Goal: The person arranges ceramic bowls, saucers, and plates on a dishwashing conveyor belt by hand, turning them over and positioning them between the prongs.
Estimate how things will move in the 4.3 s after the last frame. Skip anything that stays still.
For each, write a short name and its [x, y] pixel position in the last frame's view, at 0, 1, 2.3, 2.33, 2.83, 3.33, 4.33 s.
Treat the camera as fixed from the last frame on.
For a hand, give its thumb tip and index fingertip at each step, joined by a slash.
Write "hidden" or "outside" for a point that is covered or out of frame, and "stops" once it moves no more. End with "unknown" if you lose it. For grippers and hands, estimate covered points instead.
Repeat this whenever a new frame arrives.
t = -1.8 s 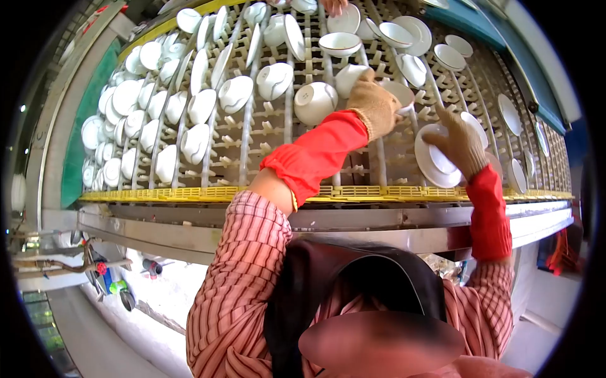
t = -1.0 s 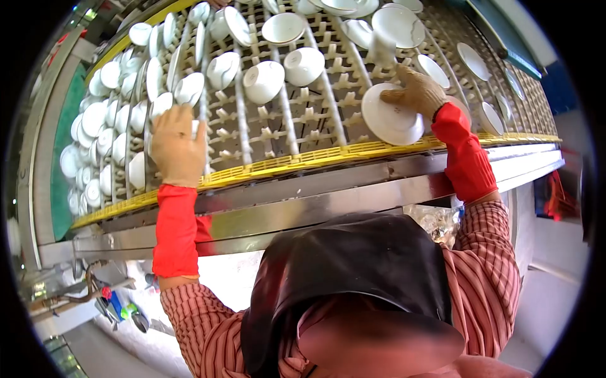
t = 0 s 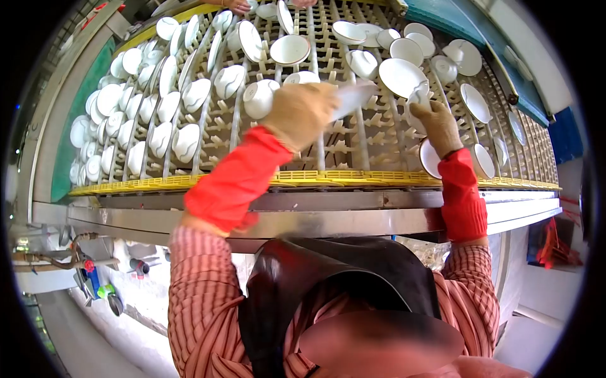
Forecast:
white ceramic plate: [350, 98] [191, 136] stops
shallow white bowl: [431, 159] [431, 159] [431, 159] [431, 159] [433, 151] [238, 150] [234, 145]
white ceramic plate: [475, 103] [475, 103] [480, 111] [474, 105] [454, 88] [417, 105] [311, 120]
white ceramic bowl: [402, 77] [402, 75] [338, 99] stops
left hand: [323, 103]/[325, 102] [308, 65]/[294, 60] [401, 159]/[398, 121] [407, 164]/[410, 127] [426, 168]/[424, 158] [230, 129]/[234, 123] [298, 125]/[284, 114]
right hand: [412, 108]/[416, 105] [390, 95]/[395, 76] [446, 92]/[456, 87] [452, 98]/[462, 92] [454, 97]/[456, 95] [428, 94]/[424, 92] [461, 154]/[472, 149]

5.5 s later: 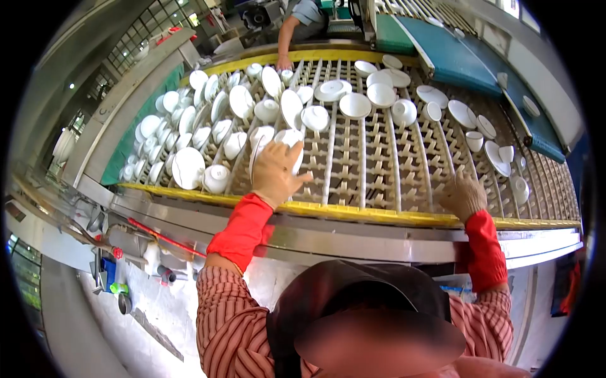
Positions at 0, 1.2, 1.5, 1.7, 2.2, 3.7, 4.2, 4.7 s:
white ceramic bowl: [355, 105] [357, 103] [353, 120] [311, 149] [287, 138] stops
white ceramic bowl: hidden [465, 171] [465, 163] [448, 116] [387, 128] [348, 142] [316, 148] [316, 148]
small white cup: [474, 141] [474, 141] [474, 141] hidden hidden [438, 128] [409, 148] [409, 148]
left hand: [301, 169]/[294, 142] [365, 120]/[358, 112] [356, 106]/[354, 109] [319, 123]/[314, 126] [342, 133]/[335, 114] [341, 127]/[331, 127] [416, 135]/[408, 122] [436, 110]/[432, 108]
right hand: [445, 192]/[457, 165] [464, 170]/[468, 148] [466, 160]/[471, 139] [449, 115]/[451, 89] [456, 135]/[461, 118] [451, 118]/[436, 127] [483, 178]/[489, 151] [491, 172]/[494, 159]

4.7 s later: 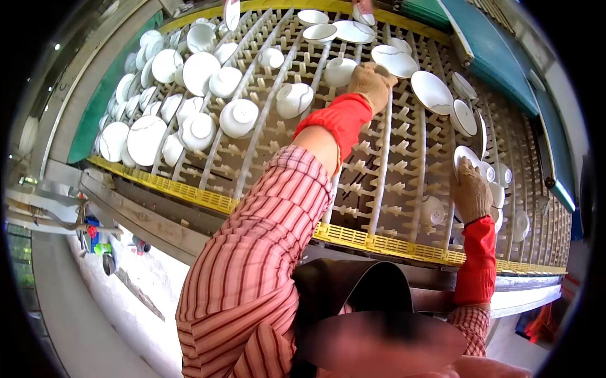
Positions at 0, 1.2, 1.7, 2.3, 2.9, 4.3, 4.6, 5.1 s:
white ceramic plate: [467, 163] [310, 164] stops
white rimmed plate: [432, 92] [432, 92] [432, 92] [440, 95] [422, 95] [398, 119] stops
small white bowl: [463, 117] [463, 117] [465, 111] [468, 139] [479, 158] [416, 136] stops
small white cup: [433, 211] [433, 211] [433, 211] [433, 211] [433, 211] [446, 219] [448, 216] [454, 218]
small white cup: hidden hidden hidden hidden hidden [495, 177] [487, 176] [470, 174]
left hand: [388, 78]/[385, 74] [277, 143]/[271, 117] [430, 108]/[432, 104] [421, 90]/[420, 88] [415, 108]/[401, 106] [445, 236]/[456, 211] [447, 234]/[456, 207] [452, 227]/[458, 209]
right hand: [453, 177]/[463, 159] [458, 161]/[472, 145] [455, 124]/[461, 103] [456, 145]/[460, 147] [477, 157]/[479, 141] [485, 186]/[499, 163] [486, 199]/[496, 169] [521, 154]/[526, 145]

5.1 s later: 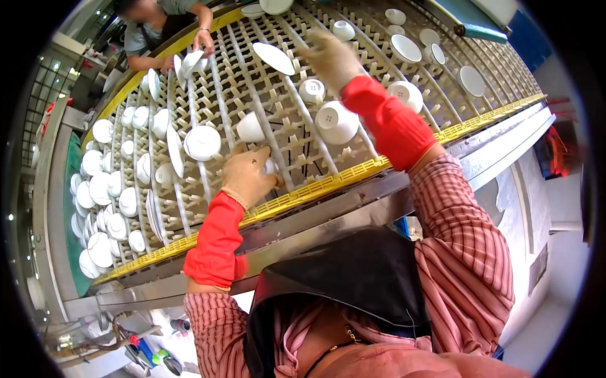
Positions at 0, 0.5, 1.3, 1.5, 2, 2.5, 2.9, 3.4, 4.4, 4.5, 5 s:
small white saucer: [405, 48] [391, 41] [268, 113] [284, 114] [308, 110] [284, 113] [243, 98] [238, 100] stops
white rimmed plate: hidden hidden hidden hidden [435, 9] [435, 9] [435, 9] [430, 22] [341, 36] [340, 34] [340, 40]
left hand: [274, 174]/[265, 159] [281, 127]/[250, 124] [262, 129]/[250, 114] [267, 126]/[258, 103] [318, 129]/[294, 96] [268, 109]/[262, 88] [254, 109]/[237, 92] [350, 149]/[340, 121] [347, 130]/[334, 116] [348, 130]/[334, 118] [348, 123]/[331, 115]
right hand: [297, 55]/[312, 38] [381, 52]/[387, 44] [449, 63]/[464, 58] [459, 78]/[467, 75] [422, 38]/[432, 34] [426, 41]/[425, 44] [431, 32]/[432, 38] [407, 40]/[417, 28] [345, 13]/[344, 15] [350, 14]/[352, 11] [400, 30]/[405, 29]

